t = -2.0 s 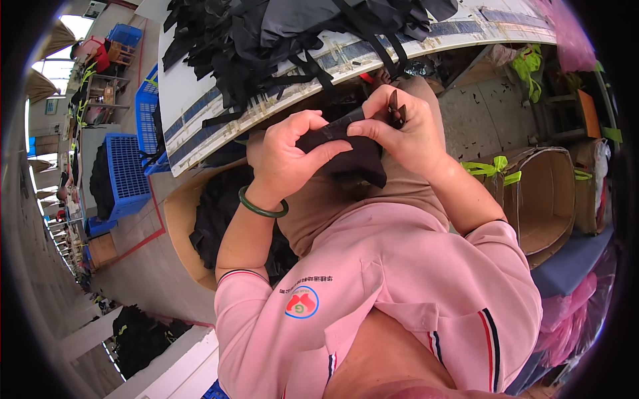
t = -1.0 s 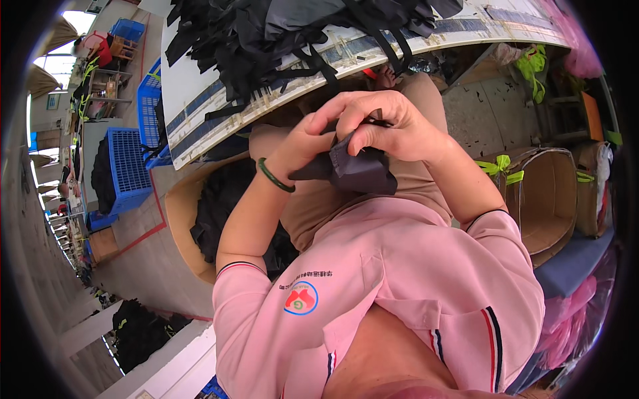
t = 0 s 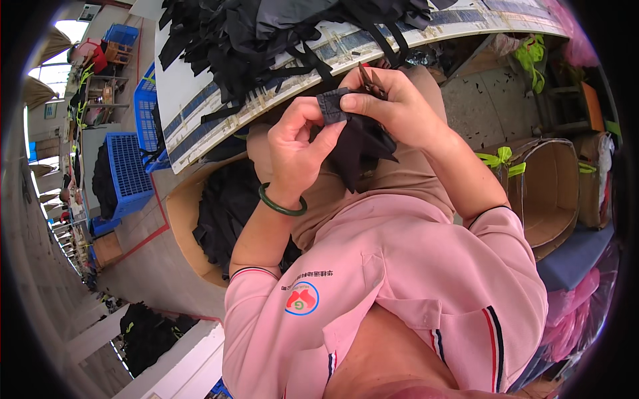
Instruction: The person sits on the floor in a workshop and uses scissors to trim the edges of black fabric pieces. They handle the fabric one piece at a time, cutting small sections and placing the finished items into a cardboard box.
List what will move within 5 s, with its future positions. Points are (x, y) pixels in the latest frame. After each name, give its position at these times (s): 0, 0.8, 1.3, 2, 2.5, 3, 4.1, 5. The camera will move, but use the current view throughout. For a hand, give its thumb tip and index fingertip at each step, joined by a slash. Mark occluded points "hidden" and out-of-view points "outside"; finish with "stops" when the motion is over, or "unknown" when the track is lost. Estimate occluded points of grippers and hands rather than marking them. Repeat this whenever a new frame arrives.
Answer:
small thread snips: (373, 86) (366, 94) (352, 127) (347, 122) (353, 120) (362, 125) (367, 127) (376, 128)
black fabric piece with strap: (353, 138) (359, 152) (337, 115) (342, 108) (348, 107) (348, 157) (353, 159) (353, 161)
left hand: (342, 126)/(335, 117) (339, 139)/(333, 130) (317, 115)/(312, 111) (339, 129)/(322, 123) (335, 132)/(328, 126) (330, 146)/(331, 134) (339, 150)/(338, 139) (343, 155)/(341, 148)
right hand: (344, 100)/(342, 99) (349, 122)/(344, 117) (346, 138)/(356, 154) (337, 136)/(358, 139) (341, 135)/(362, 139) (358, 149)/(385, 140) (363, 152)/(385, 132) (372, 150)/(392, 140)

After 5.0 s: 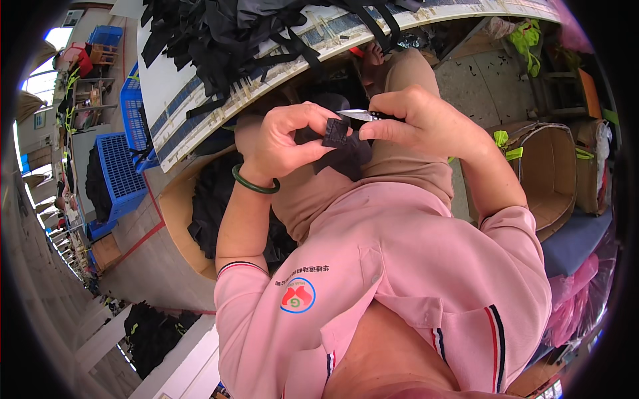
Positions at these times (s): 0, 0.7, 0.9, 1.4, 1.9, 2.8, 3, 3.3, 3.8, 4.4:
small thread snips: (368, 117) (361, 149) (361, 150) (362, 154) (364, 118) (358, 114) (353, 115) (353, 119) (369, 74) hidden
black fabric piece with strap: (344, 153) (336, 193) (337, 195) (333, 195) (337, 140) (343, 147) (344, 149) (346, 150) (321, 147) (227, 251)
left hand: (334, 146)/(332, 139) (323, 173)/(330, 168) (324, 176)/(333, 171) (335, 178)/(342, 174) (326, 123)/(332, 110) (335, 126)/(334, 116) (337, 128)/(336, 119) (335, 130)/(335, 120) (313, 131)/(311, 120) (187, 253)/(186, 256)
right hand: (365, 140)/(387, 129) (367, 176)/(374, 148) (366, 176)/(376, 150) (368, 180)/(382, 152) (358, 142)/(383, 123) (352, 140)/(377, 121) (349, 140)/(374, 120) (349, 140)/(376, 121) (366, 88)/(379, 88) (328, 94)/(338, 90)

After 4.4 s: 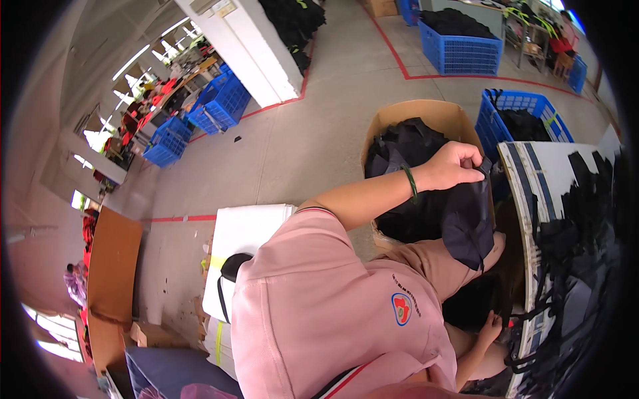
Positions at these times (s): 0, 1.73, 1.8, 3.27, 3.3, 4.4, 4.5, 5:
small thread snips: hidden (480, 330) (479, 331) (471, 336) (467, 333) (519, 340) (519, 340) (524, 352)
black fabric piece with strap: hidden hidden hidden (486, 303) (481, 299) (521, 306) (520, 311) (543, 293)
left hand: (481, 179)/(477, 174) (573, 285)/(580, 273) (574, 293)/(585, 275) (506, 307)/(490, 319) (497, 316)/(486, 322) (534, 283)/(536, 290) (532, 292)/(534, 308) (522, 298)/(517, 312)
right hand: (496, 309)/(493, 316) (478, 328)/(477, 333) (477, 329)/(476, 334) (470, 330)/(479, 320) (465, 328)/(474, 318) (519, 327)/(525, 319) (521, 324)/(529, 317) (525, 329)/(533, 325)

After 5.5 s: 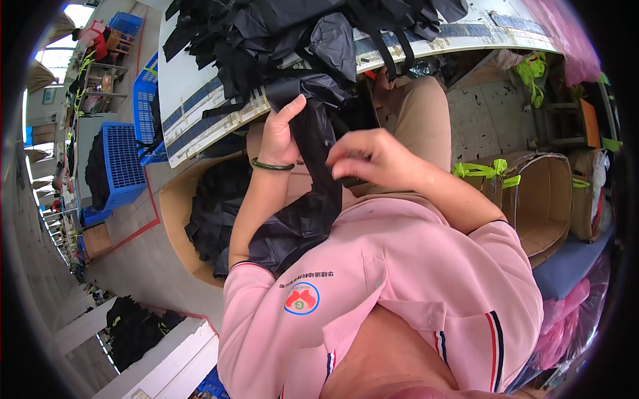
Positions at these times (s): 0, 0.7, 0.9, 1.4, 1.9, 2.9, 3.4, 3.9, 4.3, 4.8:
small thread snips: (391, 87) (418, 43) (411, 71) (394, 89) (390, 113) (381, 101) (377, 88) (363, 101) (356, 122) (346, 123)
black fabric piece with strap: (316, 160) (330, 86) (336, 106) (327, 118) (347, 135) (355, 131) (347, 132) (356, 152) (339, 112) (341, 113)
left hand: (302, 97)/(313, 89) (293, 86)/(303, 57) (302, 99)/(311, 70) (277, 124)/(291, 97) (345, 143)/(341, 115) (351, 127)/(340, 113) (336, 125)/(330, 118) (341, 142)/(335, 134) (324, 118)/(316, 112) (339, 128)/(329, 121)
right hand: (341, 170)/(336, 161) (370, 59)/(376, 37) (369, 88)/(372, 57) (363, 99)/(371, 83) (362, 121)/(367, 109) (348, 108)/(354, 99) (350, 105)/(345, 103) (350, 121)/(345, 120) (353, 135)/(362, 145) (338, 139)/(360, 138)

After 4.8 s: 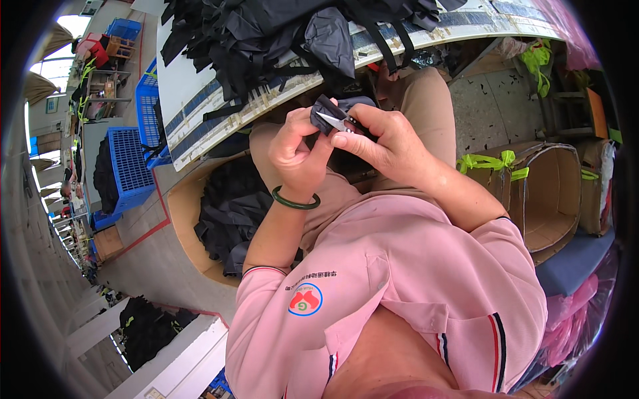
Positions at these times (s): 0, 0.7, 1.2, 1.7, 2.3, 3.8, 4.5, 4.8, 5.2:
small thread snips: (342, 123) (351, 122) (366, 128) (364, 134) (373, 134) (364, 167) (363, 132) (367, 133) (361, 133)
black fabric piece with strap: (337, 113) (337, 120) (353, 156) (357, 164) (355, 170) (342, 200) (350, 159) (355, 159) (352, 165)
left hand: (336, 128)/(326, 122) (339, 137)/(332, 128) (336, 153)/(338, 136) (345, 160)/(347, 143) (340, 169)/(343, 157) (335, 192)/(346, 188) (341, 138)/(343, 123) (343, 140)/(344, 125) (342, 142)/(344, 129)
right hand: (334, 140)/(358, 138) (343, 137)/(358, 140) (361, 150)/(386, 144) (360, 160)/(382, 139) (368, 157)/(387, 146) (369, 191)/(388, 163) (358, 157)/(381, 135) (363, 159)/(382, 140) (356, 157)/(380, 136)

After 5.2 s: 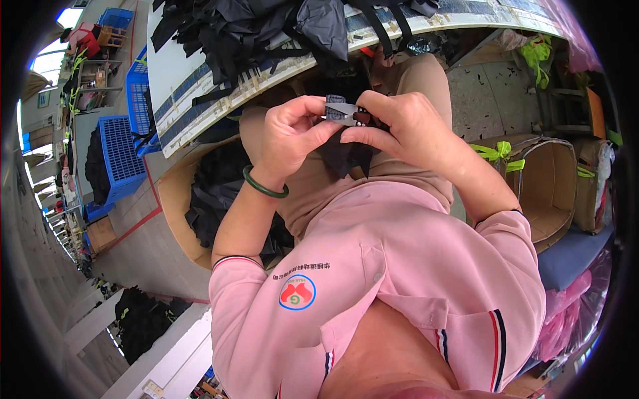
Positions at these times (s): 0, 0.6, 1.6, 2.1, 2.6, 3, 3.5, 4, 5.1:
small thread snips: (354, 116) (361, 118) hidden hidden hidden hidden (336, 122) hidden (449, 83)
black fabric piece with strap: (344, 150) (345, 143) (247, 227) (247, 222) (247, 222) (247, 222) hidden hidden hidden
black fabric piece with strap: (323, 26) (323, 26) (323, 26) (323, 26) (323, 26) (323, 26) (323, 26) (341, 62) (333, 77)
left hand: (335, 125)/(336, 111) (333, 127)/(333, 111) (267, 222)/(264, 218) (299, 213)/(287, 199) (291, 218)/(280, 205) (281, 220)/(264, 211) (255, 82)/(256, 80) (334, 101)/(320, 94) (227, 139)/(225, 128)
right hand: (349, 140)/(375, 119) (355, 138)/(379, 120) (296, 96)/(303, 94) (294, 111)/(300, 111) (301, 116)/(308, 118) (301, 124)/(307, 126) (327, 129)/(332, 124) (387, 84)/(381, 88) (397, 89)/(398, 74)

